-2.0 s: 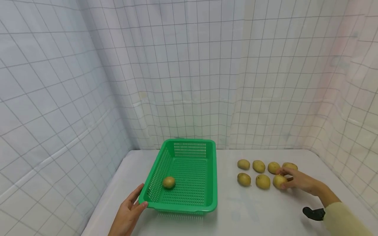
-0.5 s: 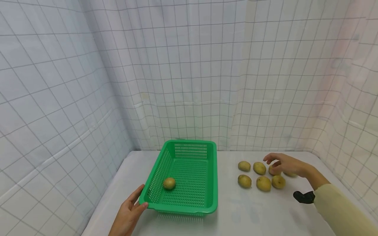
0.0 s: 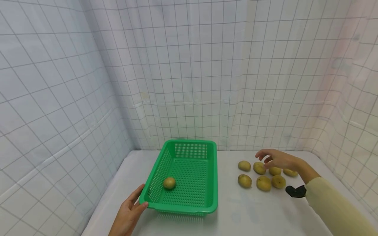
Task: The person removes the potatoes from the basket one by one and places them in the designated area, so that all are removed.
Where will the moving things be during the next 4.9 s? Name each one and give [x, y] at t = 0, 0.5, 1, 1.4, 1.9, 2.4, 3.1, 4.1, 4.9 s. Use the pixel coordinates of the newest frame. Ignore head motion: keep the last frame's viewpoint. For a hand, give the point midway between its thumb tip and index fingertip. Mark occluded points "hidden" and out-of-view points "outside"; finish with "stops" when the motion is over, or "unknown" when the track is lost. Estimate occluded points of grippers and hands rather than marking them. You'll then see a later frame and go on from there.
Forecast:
right hand: [252, 162] [244, 160] [237, 159] [230, 158] [220, 158] [209, 157] [189, 159] [167, 172] [162, 187]

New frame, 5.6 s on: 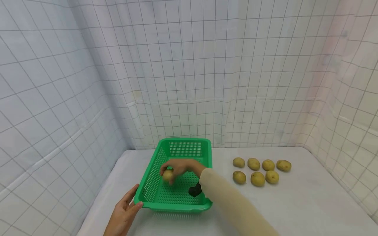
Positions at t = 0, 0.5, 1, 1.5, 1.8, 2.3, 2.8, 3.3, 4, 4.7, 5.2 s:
yellow potato: [168, 176] [173, 170] [181, 165] [189, 164] [195, 161] [205, 160] [223, 157] [236, 157] [261, 165] [281, 170] [289, 178]
right hand: [160, 180] [165, 174] [172, 170] [180, 168] [186, 166] [195, 163] [213, 160] [226, 159] [250, 167] [270, 171] [277, 177]

